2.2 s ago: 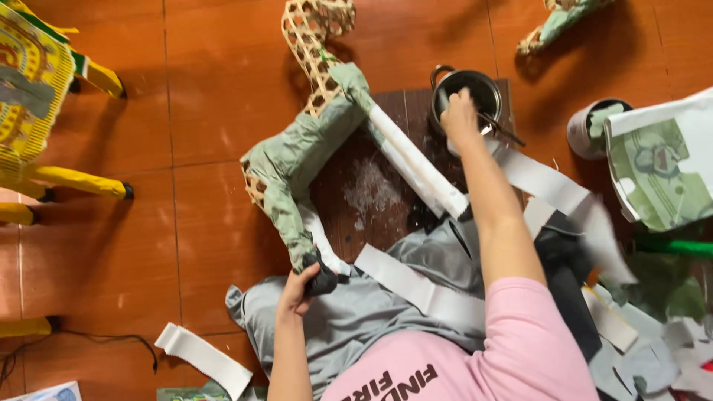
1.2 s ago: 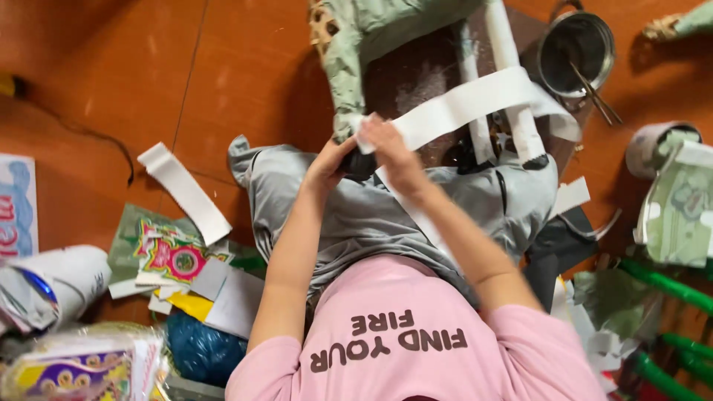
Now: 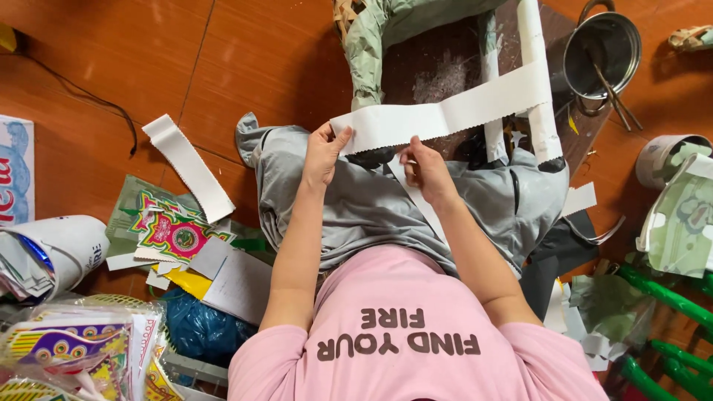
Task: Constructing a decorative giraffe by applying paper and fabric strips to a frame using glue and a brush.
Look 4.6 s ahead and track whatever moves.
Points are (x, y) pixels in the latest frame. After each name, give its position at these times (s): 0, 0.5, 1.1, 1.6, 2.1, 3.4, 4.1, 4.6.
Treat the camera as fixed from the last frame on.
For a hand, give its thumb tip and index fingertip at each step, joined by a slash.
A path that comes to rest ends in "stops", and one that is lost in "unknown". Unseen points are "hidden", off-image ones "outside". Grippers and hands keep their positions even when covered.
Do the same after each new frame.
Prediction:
paper-covered bamboo giraffe frame: (429, 13) (434, 15) (431, 15) (435, 17) (444, 18) (449, 18) (436, 19) (434, 24)
long white serrated paper strip: (448, 116) (458, 116) (459, 117) (459, 120) (463, 124) (334, 27) (436, 75) (438, 88)
left hand: (349, 128)/(351, 125) (356, 129)/(351, 123) (362, 131)/(351, 117) (385, 143)/(375, 126) (381, 143)/(379, 135) (376, 65)/(365, 37) (380, 132)/(382, 121) (382, 135)/(381, 123)
right hand: (412, 141)/(406, 166) (408, 139)/(414, 130) (408, 140)/(414, 134) (411, 151)/(416, 155) (386, 145)/(409, 123) (365, 150)/(375, 121) (404, 112)/(403, 108) (449, 105)/(445, 104)

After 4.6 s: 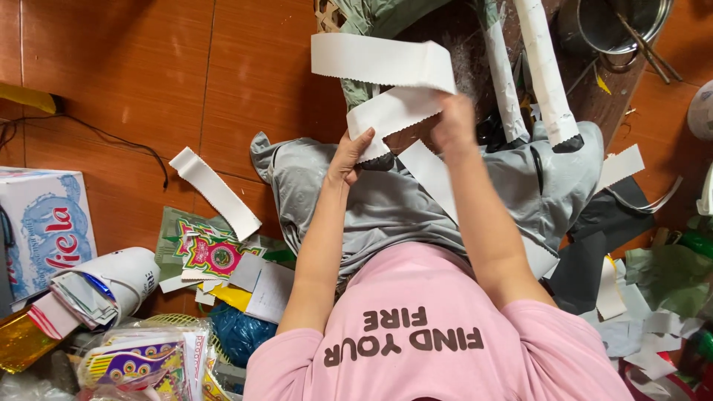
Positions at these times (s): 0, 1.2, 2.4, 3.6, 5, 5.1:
paper-covered bamboo giraffe frame: (407, 9) (413, 6) outside outside outside outside
long white serrated paper strip: (423, 72) (412, 114) (428, 67) (366, 116) (362, 74) (363, 72)
left hand: (371, 131)/(371, 118) (343, 118)/(367, 109) (377, 98)/(343, 77) (382, 114)/(361, 87) (366, 71)/(350, 50) (368, 72)/(340, 49)
right hand: (439, 88)/(436, 88) (355, 99)/(355, 106) (387, 92)/(386, 97) (349, 87)/(351, 95) (382, 59)/(382, 67) (383, 57)/(382, 65)

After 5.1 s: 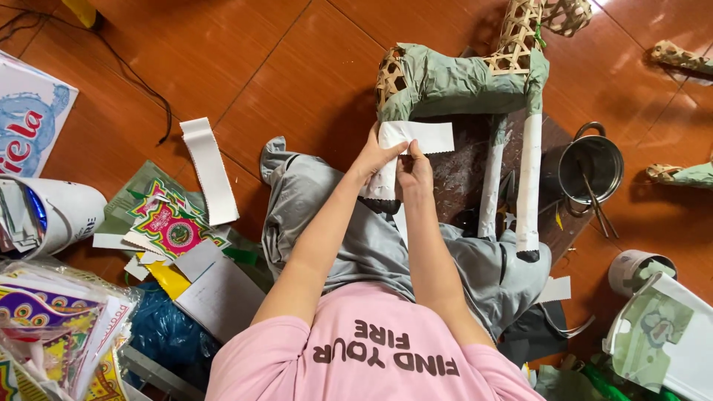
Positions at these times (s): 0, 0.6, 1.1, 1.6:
long white serrated paper strip: (399, 143) (390, 160) (384, 174) (383, 166)
left hand: (408, 144)/(391, 119) (405, 151)/(383, 122) (392, 152)/(368, 125) (377, 121)/(384, 119)
right hand: (416, 139)/(413, 144) (405, 132)/(402, 138) (403, 119)/(386, 123) (403, 107)/(385, 117)

